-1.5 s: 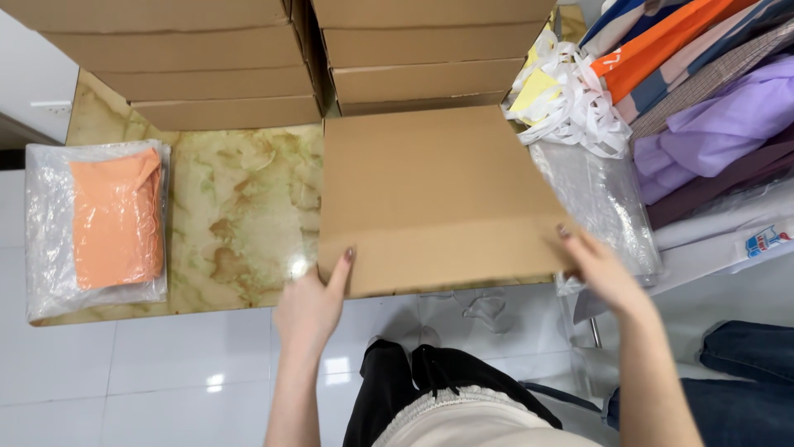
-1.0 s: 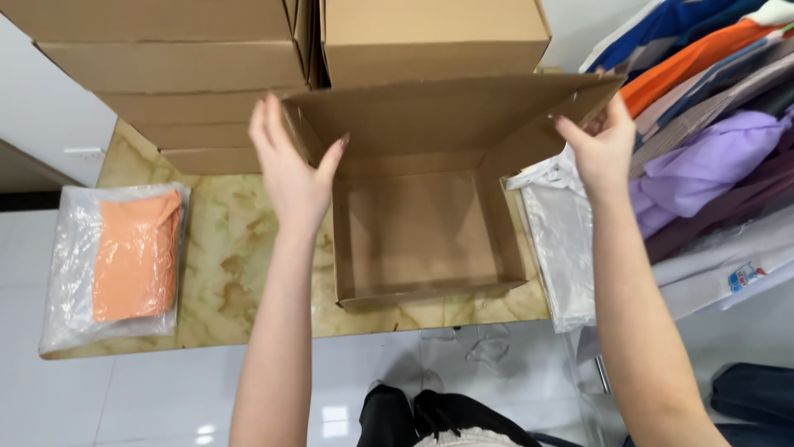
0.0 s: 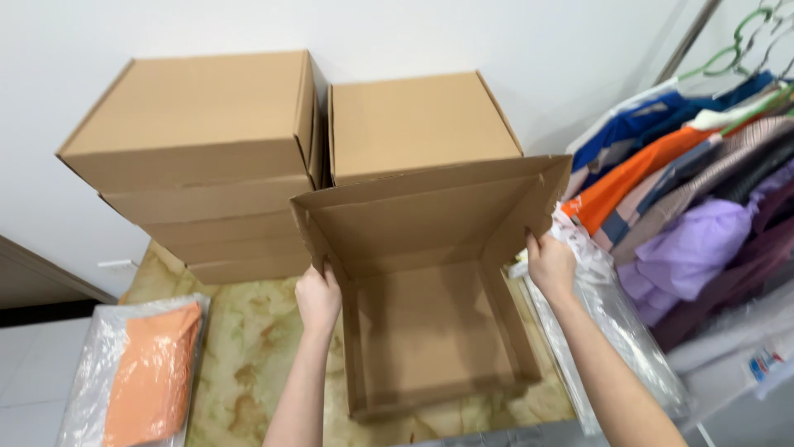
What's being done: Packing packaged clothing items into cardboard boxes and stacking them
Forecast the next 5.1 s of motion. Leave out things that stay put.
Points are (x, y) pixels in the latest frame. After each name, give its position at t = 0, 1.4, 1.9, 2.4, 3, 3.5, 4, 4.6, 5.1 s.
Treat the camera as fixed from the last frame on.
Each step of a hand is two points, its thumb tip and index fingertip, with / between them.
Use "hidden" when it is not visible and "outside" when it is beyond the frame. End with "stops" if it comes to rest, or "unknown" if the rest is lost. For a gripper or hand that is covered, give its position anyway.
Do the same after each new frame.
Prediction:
orange garment in clear plastic bag: (143, 375) (143, 375) (129, 378) (138, 374) (157, 381) (164, 383) (184, 388) (316, 350) (444, 346)
left hand: (325, 264)/(327, 264) outside outside outside (83, 438)/(78, 442) (110, 441)/outside (133, 442)/outside (246, 366)/(241, 388) (383, 345)/(384, 347)
right hand: (531, 235)/(534, 249) (280, 378)/(276, 367) (182, 333)/(202, 305) (174, 313)/(188, 297) (229, 326)/(238, 328) (208, 328)/(230, 318) (237, 331)/(244, 335) (396, 321)/(402, 336) (508, 327)/(508, 331)

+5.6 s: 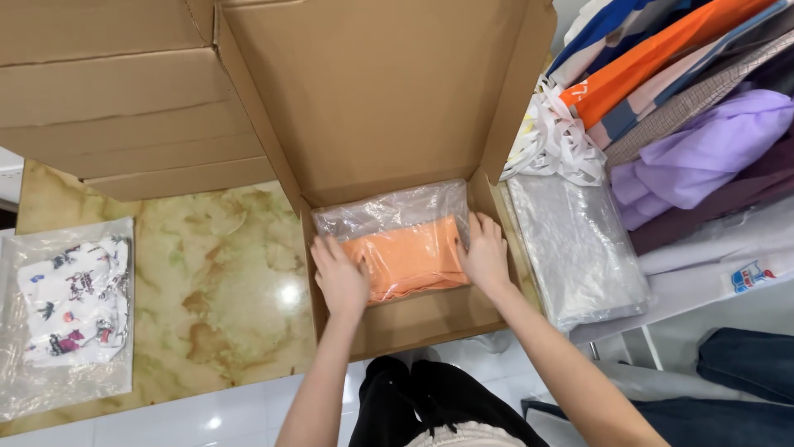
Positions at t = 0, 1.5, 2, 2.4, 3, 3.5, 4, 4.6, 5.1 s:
brown cardboard mailer box: (397, 186) (417, 228) (428, 273) (425, 290) (410, 275) (407, 269) (428, 268) (424, 225) (416, 217)
orange garment in clear plastic bag: (399, 251) (403, 269) hidden hidden hidden hidden hidden hidden hidden
left hand: (362, 263)/(328, 237) (295, 244)/(288, 238) (305, 371)/(261, 339) (296, 441)/(320, 376) (320, 421)/(339, 369) (311, 400)/(321, 358) (226, 326)/(241, 258) (214, 238)/(226, 265) (205, 225)/(198, 254)
right hand: (459, 245)/(471, 216) (518, 198)/(528, 190) (580, 310)/(597, 260) (577, 351)/(571, 309) (544, 366)/(526, 319) (553, 355)/(532, 304) (621, 259)/(596, 229) (613, 200)/(582, 182) (602, 180)/(595, 193)

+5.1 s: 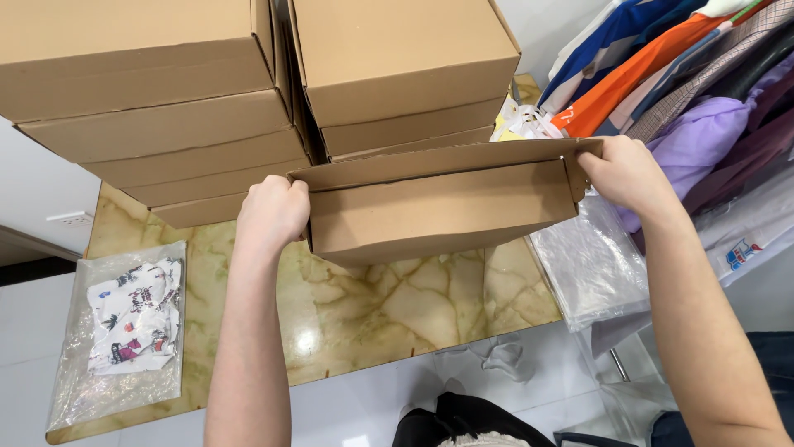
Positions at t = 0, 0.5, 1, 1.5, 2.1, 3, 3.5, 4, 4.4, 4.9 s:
brown cardboard mailer box: (440, 209) (438, 204) (436, 199) (430, 209) (435, 257) (417, 256) (416, 255) (414, 253) (416, 255) (417, 288)
left hand: (289, 195)/(285, 215) (290, 189)/(292, 211) (318, 162)/(302, 170) (331, 218)/(292, 197) (351, 333)/(314, 302) (406, 271)/(385, 244) (370, 288)/(342, 269) (364, 301)/(338, 281) (364, 303)/(335, 282) (363, 351)/(324, 326)
right hand: (591, 158)/(587, 171) (587, 153)/(589, 167) (561, 146)/(544, 148) (545, 200)/(547, 172) (552, 296)/(583, 252) (417, 272)/(423, 239) (484, 262)/(501, 236) (493, 269)/(508, 240) (495, 274)/(504, 246) (495, 345)/(510, 288)

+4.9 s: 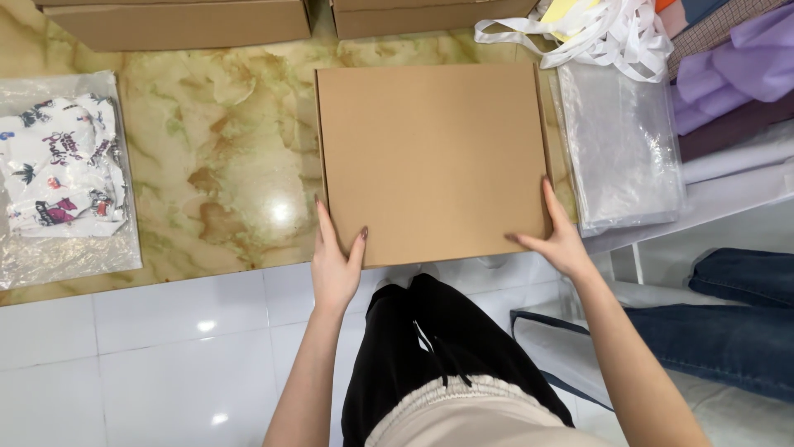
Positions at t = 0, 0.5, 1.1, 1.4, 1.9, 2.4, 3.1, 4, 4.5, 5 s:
brown cardboard mailer box: (434, 164) (433, 208) (445, 252) (454, 283) (387, 303) outside outside outside outside outside
left hand: (363, 232)/(316, 199) (349, 297)/(317, 265) (359, 367)/(333, 329) (351, 426)/(325, 377) outside unknown
right hand: (511, 238)/(544, 176) (514, 307)/(544, 234) (540, 340)/(561, 281) (553, 360)/(566, 308) (541, 409)/(550, 342) (235, 425)/(190, 285) unknown

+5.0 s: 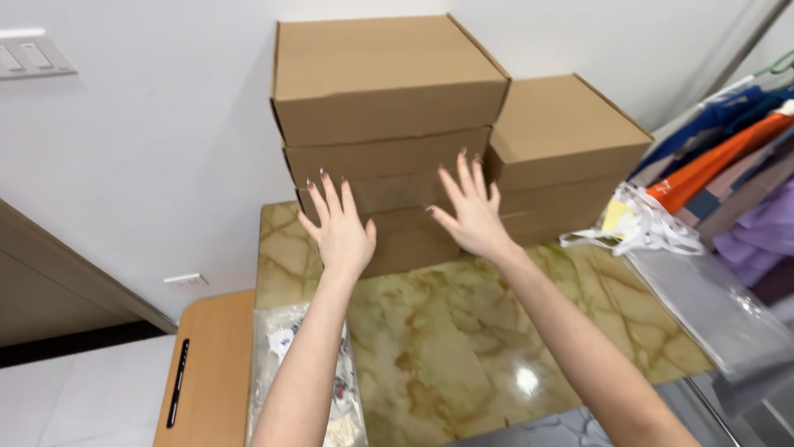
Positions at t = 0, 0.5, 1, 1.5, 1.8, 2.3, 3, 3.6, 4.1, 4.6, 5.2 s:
brown cardboard mailer box: (566, 128) (566, 128) (566, 128) (566, 128) (566, 128) (566, 128) (566, 128) (577, 139) (583, 147) (616, 200) (659, 310)
left hand: (370, 224)/(343, 182) (439, 377)/(409, 348) outside/(458, 412) (591, 435)/(557, 393) (648, 407)/(610, 370) (631, 325)/(598, 300) (533, 156)/(499, 146) (530, 174)/(506, 173) (544, 173)/(509, 172) (571, 252)/(535, 237) (630, 389)/(586, 365)
right hand: (431, 210)/(441, 171) (487, 363)/(485, 323) (534, 437)/(530, 396) (654, 425)/(650, 386) (736, 386)/(724, 352) (739, 301)/(731, 271) (652, 143)/(674, 117) (654, 148)/(657, 134) (666, 149)/(654, 142) (724, 228)/(712, 209) (772, 346)/(753, 317)

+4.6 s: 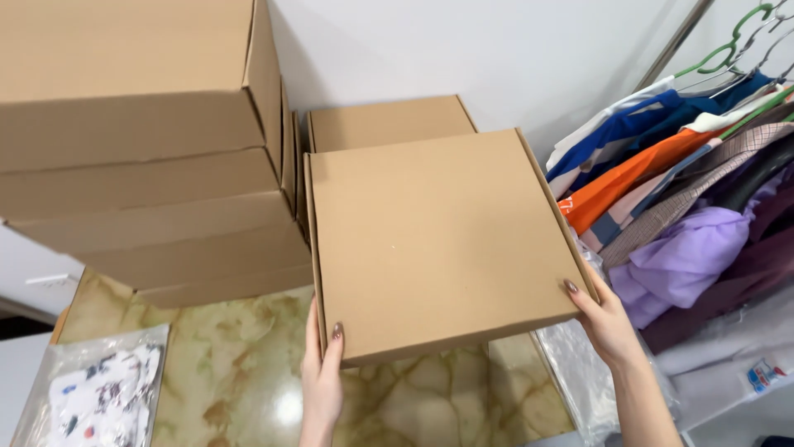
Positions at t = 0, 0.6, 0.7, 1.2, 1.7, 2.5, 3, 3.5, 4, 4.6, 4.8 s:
brown cardboard mailer box: (440, 246) (468, 371) (477, 398) (461, 414) (430, 344) (429, 343) (435, 357) (450, 351) (430, 304) (422, 285) (420, 278)
left hand: (337, 330)/(315, 298) outside outside outside (356, 425)/(337, 403) (356, 434)/(341, 434) outside (335, 377)/(335, 435) (322, 300)/(307, 278) (313, 223)/(295, 213) (329, 218)/(290, 191)
right hand: (571, 288)/(572, 257) (606, 436)/(604, 390) outside/(608, 411) outside/(580, 419) (518, 383)/(537, 360) (534, 388)/(555, 397) (541, 418)/(556, 434) (585, 351)/(567, 310) (546, 241)/(562, 243) (533, 180)/(541, 187) (523, 184)/(532, 178)

